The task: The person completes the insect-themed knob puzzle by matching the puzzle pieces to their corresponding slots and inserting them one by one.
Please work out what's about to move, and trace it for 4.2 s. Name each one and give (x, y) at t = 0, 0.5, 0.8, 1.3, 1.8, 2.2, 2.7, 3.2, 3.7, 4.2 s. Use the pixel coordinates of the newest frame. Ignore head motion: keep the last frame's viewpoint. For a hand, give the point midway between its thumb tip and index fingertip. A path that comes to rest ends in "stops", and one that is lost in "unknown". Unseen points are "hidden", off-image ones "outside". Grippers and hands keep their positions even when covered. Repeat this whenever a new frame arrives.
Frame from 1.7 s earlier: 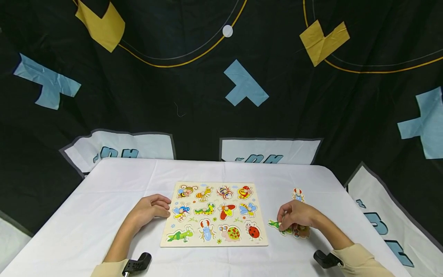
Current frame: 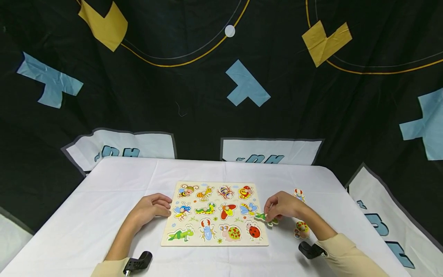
green grasshopper puzzle piece: (267, 219) (257, 217) (251, 217) (241, 217) (232, 217) (224, 220) (212, 222) (202, 223) (192, 230) (185, 234)
right hand: (260, 215) (251, 214) (246, 213) (236, 214) (228, 215) (219, 216) (208, 220) (198, 221) (189, 226) (182, 230)

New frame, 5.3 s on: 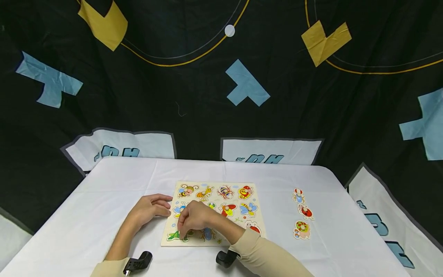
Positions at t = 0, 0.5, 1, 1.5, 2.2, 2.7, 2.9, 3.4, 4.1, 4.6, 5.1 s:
right hand: (176, 233) (176, 233) (177, 232) (187, 225) (215, 208) (231, 198) (238, 196) (254, 190) (275, 184) (286, 185) (290, 189)

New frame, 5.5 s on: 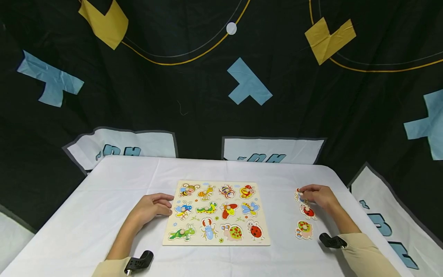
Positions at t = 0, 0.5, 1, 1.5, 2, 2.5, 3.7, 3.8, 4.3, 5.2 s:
blue stag beetle puzzle piece: (300, 196) (301, 196) (301, 196) (301, 196) (300, 196) (299, 195) (282, 195) (279, 196) (268, 201) (248, 206)
right hand: (294, 192) (294, 194) (294, 194) (294, 194) (294, 194) (294, 193) (275, 193) (272, 194) (261, 199) (240, 205)

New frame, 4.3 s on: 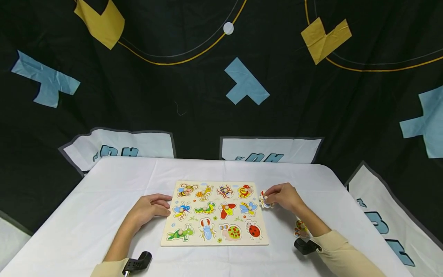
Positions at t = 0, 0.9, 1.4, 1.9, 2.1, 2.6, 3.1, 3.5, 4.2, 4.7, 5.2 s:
blue stag beetle puzzle piece: (267, 200) (247, 205) (231, 214) (222, 218) (217, 221) (209, 228) stops
right hand: (259, 198) (239, 204) (225, 211) (215, 215) (211, 219) (204, 226) (202, 228) (201, 229) (200, 229) (201, 229) (204, 226)

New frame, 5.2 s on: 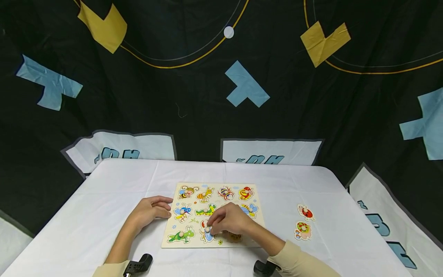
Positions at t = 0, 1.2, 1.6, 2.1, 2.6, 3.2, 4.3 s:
right hand: (205, 228) (241, 215) (255, 214) (273, 213) (286, 216) (295, 226) (296, 229)

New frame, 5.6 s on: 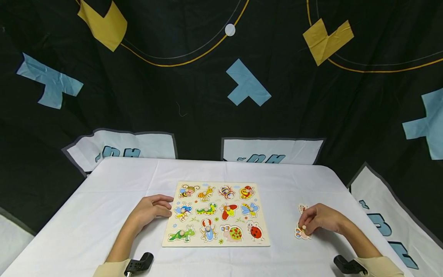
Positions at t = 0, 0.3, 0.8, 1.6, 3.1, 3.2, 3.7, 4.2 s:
pink and yellow snail puzzle piece: (303, 230) (301, 229) (294, 224) (280, 220) (252, 224) (250, 225) (241, 229) (234, 232)
right hand: (297, 228) (295, 226) (288, 222) (273, 217) (246, 222) (245, 223) (236, 225) (230, 229)

